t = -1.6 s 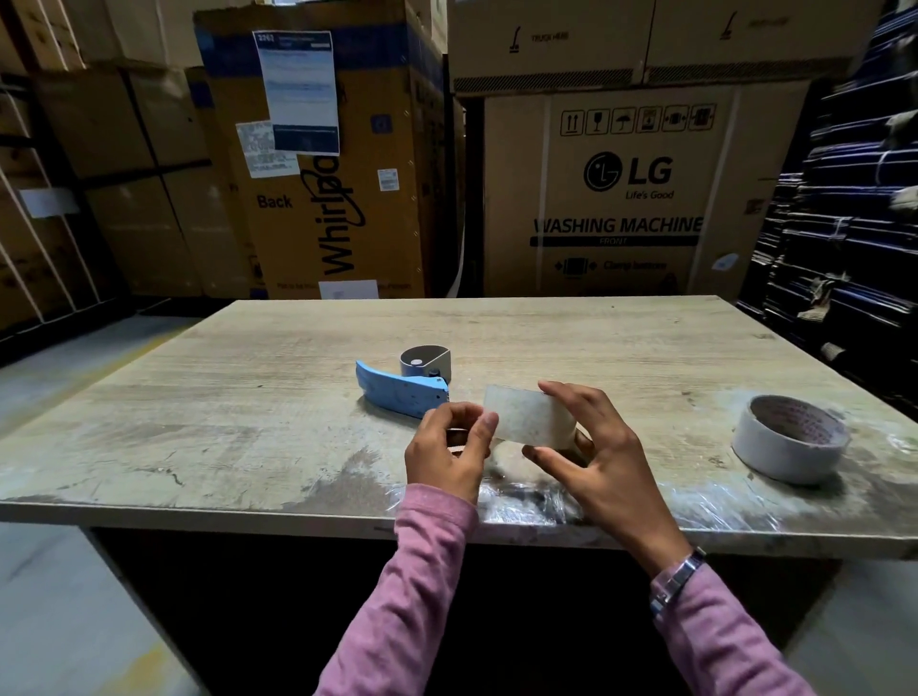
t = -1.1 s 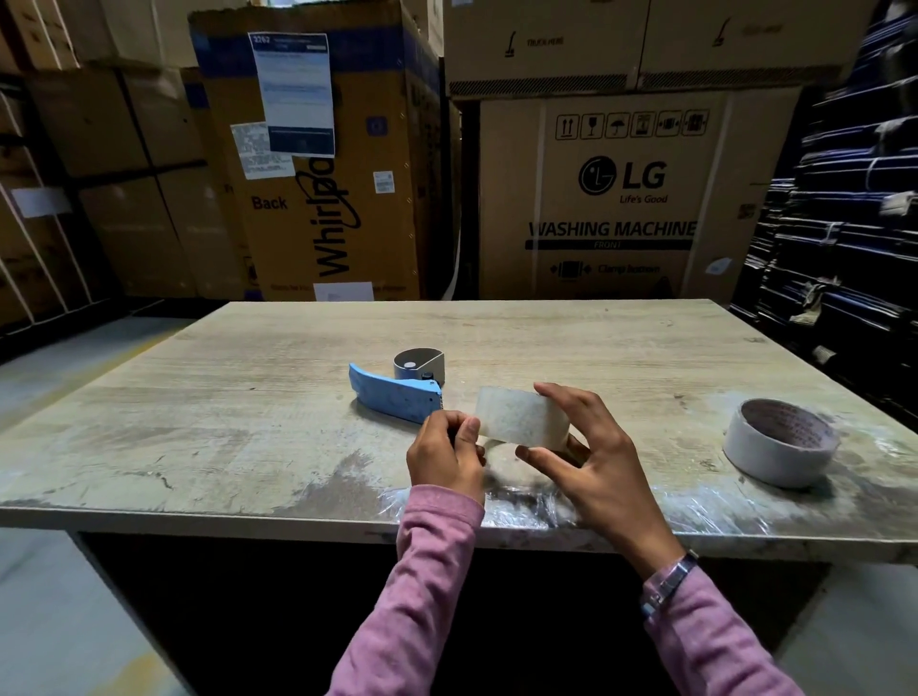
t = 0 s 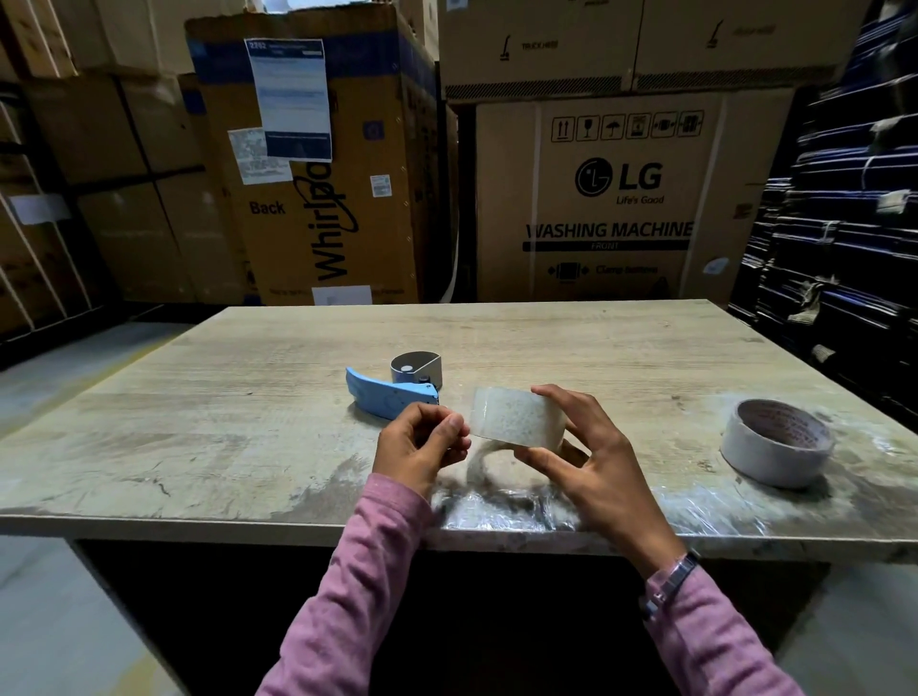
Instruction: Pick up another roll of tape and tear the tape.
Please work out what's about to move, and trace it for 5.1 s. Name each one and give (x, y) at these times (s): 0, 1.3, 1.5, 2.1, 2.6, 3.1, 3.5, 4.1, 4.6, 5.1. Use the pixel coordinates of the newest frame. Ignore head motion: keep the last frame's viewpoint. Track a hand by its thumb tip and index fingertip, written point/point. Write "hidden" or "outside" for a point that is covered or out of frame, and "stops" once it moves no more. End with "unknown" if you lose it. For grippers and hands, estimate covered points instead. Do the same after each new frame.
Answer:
clear packing tape roll: (518, 419) (525, 409) (525, 403) (539, 392) (532, 401) (518, 411) (515, 424) (536, 415) stops
left hand: (455, 420)/(455, 420) (453, 417)/(453, 422) (448, 415)/(448, 420) (452, 404)/(453, 400) (429, 406)/(423, 418) (424, 407)/(417, 418) (434, 401)/(427, 411) (469, 421)/(450, 431) (450, 415)/(439, 425) (472, 441)/(458, 435)
right hand: (520, 451)/(531, 390) (532, 448)/(547, 390) (538, 436)/(555, 378) (563, 422)/(572, 372) (568, 427)/(566, 369) (549, 432)/(549, 376) (529, 443)/(535, 377) (551, 432)/(556, 387) (551, 425)/(557, 380) (563, 422)/(563, 378)

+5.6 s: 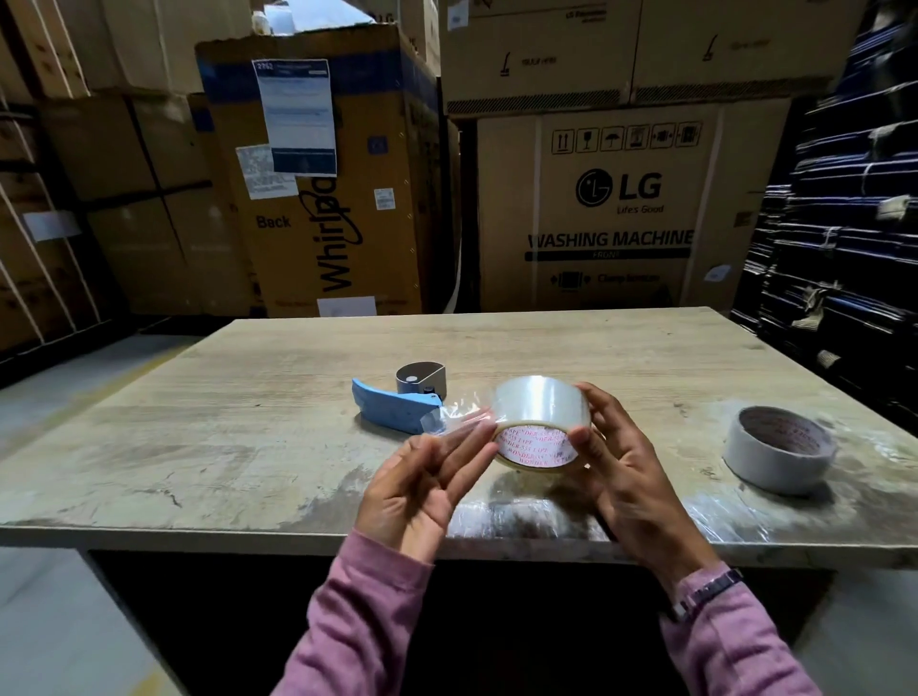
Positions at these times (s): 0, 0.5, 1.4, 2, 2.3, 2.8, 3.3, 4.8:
clear packing tape roll: (541, 422) (532, 426) (549, 419) (532, 427) (531, 429) (530, 428) (542, 422) (489, 426)
left hand: (452, 436)/(460, 444) (423, 416)/(414, 431) (472, 455)/(502, 437) (414, 432)/(431, 421) (399, 426)/(394, 443) (409, 433)/(404, 446) (439, 491)/(465, 476) (359, 406)/(353, 416)
right hand: (574, 432)/(564, 387) (555, 445)/(557, 395) (588, 422)/(576, 382) (572, 427)/(562, 386) (557, 449)/(556, 397) (557, 438)/(560, 395) (593, 423)/(574, 383) (525, 469)/(522, 413)

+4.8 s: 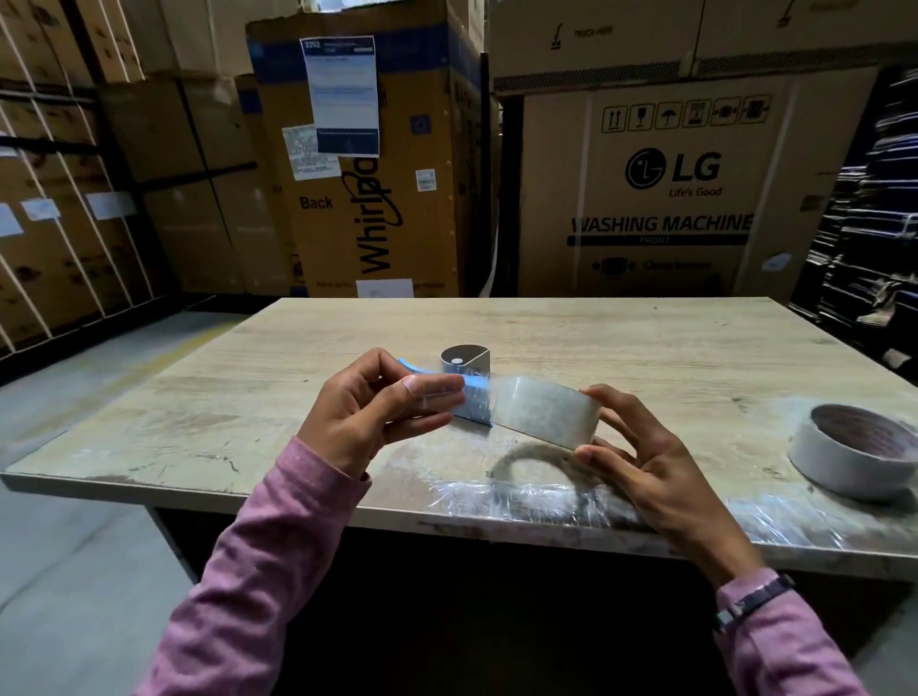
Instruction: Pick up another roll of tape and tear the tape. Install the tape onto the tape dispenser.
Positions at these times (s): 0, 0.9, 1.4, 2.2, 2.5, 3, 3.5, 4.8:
clear packing tape roll: (545, 410) (547, 424) (562, 429) (567, 427) (569, 422) (579, 417) (577, 418) (557, 402)
blue tape dispenser: (450, 383) (450, 383) (450, 383) (450, 383) (453, 383) (452, 384) (455, 428) (501, 422)
left hand: (416, 384)/(410, 394) (534, 426)/(524, 432) (550, 443)/(547, 437) (480, 393)/(490, 371) (453, 384)/(441, 362) (503, 404)/(468, 369) (481, 454)/(444, 411) (508, 438)/(492, 379)
right hand: (578, 457)/(576, 399) (552, 455)/(559, 402) (557, 466)/(569, 409) (554, 468)/(572, 411) (562, 460)/(581, 404) (571, 450)/(591, 398) (571, 453)/(591, 400) (545, 434)/(564, 378)

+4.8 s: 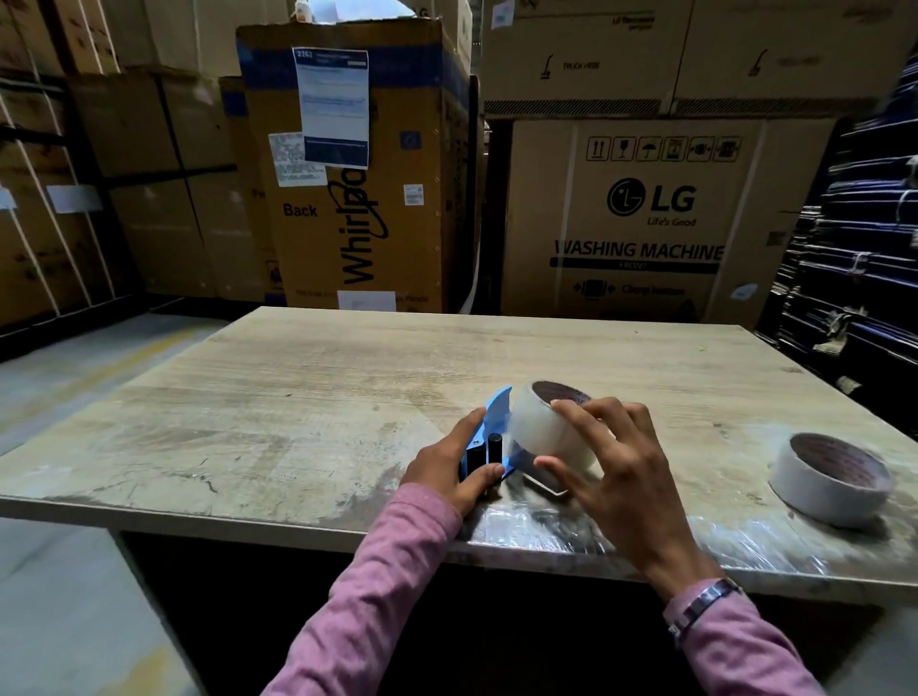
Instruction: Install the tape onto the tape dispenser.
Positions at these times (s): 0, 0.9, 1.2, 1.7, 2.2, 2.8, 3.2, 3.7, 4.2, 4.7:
clear packing tape roll: (554, 426) (559, 428) (556, 424) (548, 421) (552, 440) (573, 448) (573, 442) (578, 452) (583, 465) (586, 465)
blue tape dispenser: (495, 445) (495, 438) (495, 437) (491, 437) (493, 437) (513, 434) (512, 434) (516, 433) (510, 442) (508, 445)
left hand: (502, 461)/(486, 401) (499, 460)/(483, 401) (498, 461)/(485, 402) (500, 457)/(480, 405) (492, 457)/(485, 428) (505, 452)/(486, 412) (510, 444)/(503, 418) (517, 434)/(501, 415) (617, 556)/(553, 470) (609, 551)/(552, 459)
right hand: (541, 459)/(561, 402) (518, 443)/(562, 398) (525, 435)/(554, 389) (514, 442)/(538, 390) (517, 472)/(531, 421) (529, 421)/(530, 413) (524, 409)/(520, 413) (529, 413)/(528, 417) (534, 411)/(526, 418) (536, 425)/(529, 425)

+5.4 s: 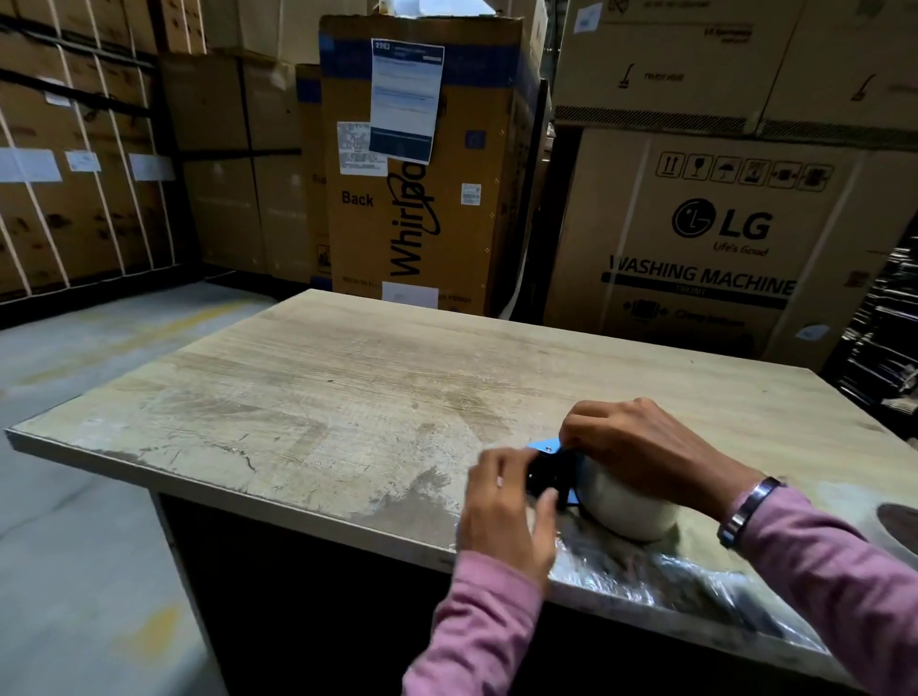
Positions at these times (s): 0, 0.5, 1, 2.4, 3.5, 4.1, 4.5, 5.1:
clear packing tape roll: (628, 495) (636, 499) (643, 503) (639, 514) (628, 508) stops
left hand: (555, 489)/(542, 451) (547, 469)/(558, 446) (546, 454)/(557, 433) (537, 464)/(539, 462) (546, 463)/(540, 468) (544, 480)/(535, 477) (554, 467)/(544, 464) (535, 458)/(526, 461)
right hand: (580, 440)/(571, 449) (572, 441)/(570, 452) (563, 432)/(564, 439) (541, 446)/(538, 448) (581, 436)/(585, 446) (581, 446)/(584, 456) (580, 446)/(581, 452) (605, 442)/(596, 437)

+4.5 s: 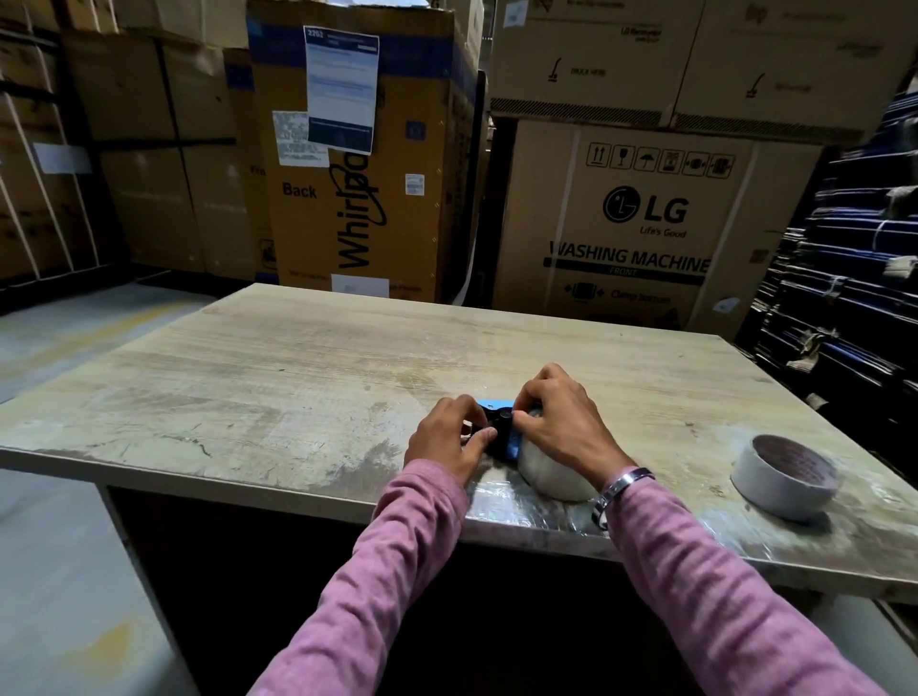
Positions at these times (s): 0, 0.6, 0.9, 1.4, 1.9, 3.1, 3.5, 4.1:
left hand: (494, 428)/(485, 426) (477, 422)/(469, 426) (466, 434)/(463, 436) (495, 464)/(476, 448) (481, 447)/(467, 463) (466, 456)/(446, 440) (472, 469)/(459, 457) (456, 431)/(450, 432)
right hand: (515, 409)/(516, 414) (533, 400)/(529, 400) (525, 411)/(529, 394) (527, 419)/(531, 394) (523, 418)/(531, 399) (520, 435)/(530, 398) (522, 429)/(530, 403) (508, 429)/(531, 412)

